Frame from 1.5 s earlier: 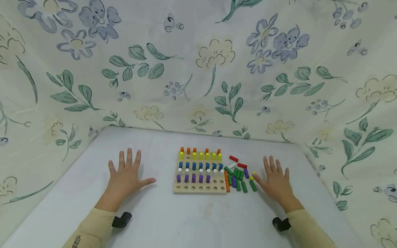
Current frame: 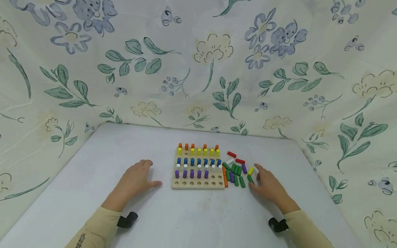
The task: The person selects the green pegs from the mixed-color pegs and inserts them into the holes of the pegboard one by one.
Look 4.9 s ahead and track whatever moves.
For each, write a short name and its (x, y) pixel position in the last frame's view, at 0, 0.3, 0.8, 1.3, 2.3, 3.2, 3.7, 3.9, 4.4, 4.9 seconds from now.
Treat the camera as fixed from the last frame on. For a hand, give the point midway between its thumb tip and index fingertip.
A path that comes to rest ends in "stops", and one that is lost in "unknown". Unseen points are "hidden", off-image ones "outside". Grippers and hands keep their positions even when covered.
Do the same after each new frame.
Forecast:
left hand: (148, 174) (151, 176) (155, 178) (159, 176) (165, 176) (166, 177) unknown
right hand: (241, 174) (240, 174) (240, 175) (242, 174) (242, 172) (242, 178) (242, 178) (241, 177) (239, 176) (232, 175)

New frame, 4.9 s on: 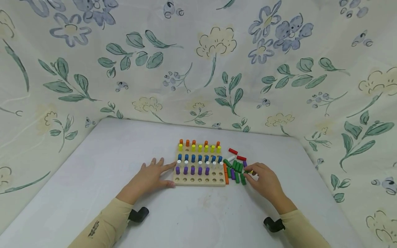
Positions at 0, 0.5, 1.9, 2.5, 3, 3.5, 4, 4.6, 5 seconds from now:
green wooden peg: (244, 175) (238, 175) (222, 177) (215, 178) (209, 178) (203, 178) (199, 178) (192, 178) (187, 178)
right hand: (233, 172) (228, 173) (211, 173) (205, 174) (198, 174) (192, 174) (187, 173) (180, 172) (176, 172)

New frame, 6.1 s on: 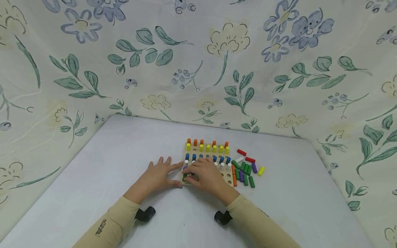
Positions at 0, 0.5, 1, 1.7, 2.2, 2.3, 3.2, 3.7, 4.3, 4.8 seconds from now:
right hand: (174, 175) (177, 175) (180, 176) (184, 176) (187, 176) (188, 176) (195, 176) (200, 176) (206, 176) (211, 176)

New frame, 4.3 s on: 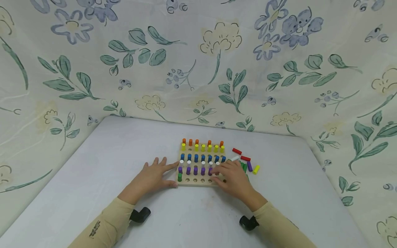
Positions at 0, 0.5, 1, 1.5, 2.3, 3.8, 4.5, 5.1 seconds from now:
right hand: (201, 176) (206, 175) (212, 176) (219, 176) (228, 177) (235, 172) (237, 174) (238, 177)

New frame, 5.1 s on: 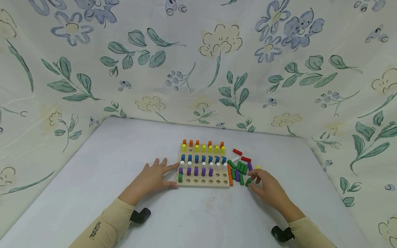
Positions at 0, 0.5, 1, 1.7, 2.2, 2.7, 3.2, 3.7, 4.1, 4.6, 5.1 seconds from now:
green wooden peg: (249, 181) (248, 181) (248, 180) (246, 179) (241, 179) (237, 179) (233, 178) (226, 177) (221, 177) (216, 177) (209, 178)
right hand: (238, 179) (238, 180) (237, 180) (234, 178) (230, 178) (226, 177) (222, 175) (215, 175) (211, 175) (205, 174) (199, 176)

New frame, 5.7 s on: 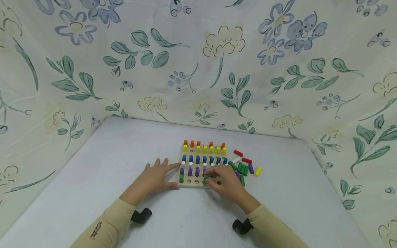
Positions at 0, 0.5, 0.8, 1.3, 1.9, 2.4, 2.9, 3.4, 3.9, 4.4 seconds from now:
green wooden peg: (206, 179) (201, 180) (198, 180) (193, 180) (190, 180) stops
right hand: (195, 176) (190, 177) (186, 176) (181, 176) (180, 177) (182, 177) (185, 177) (189, 177) (194, 177) (199, 176)

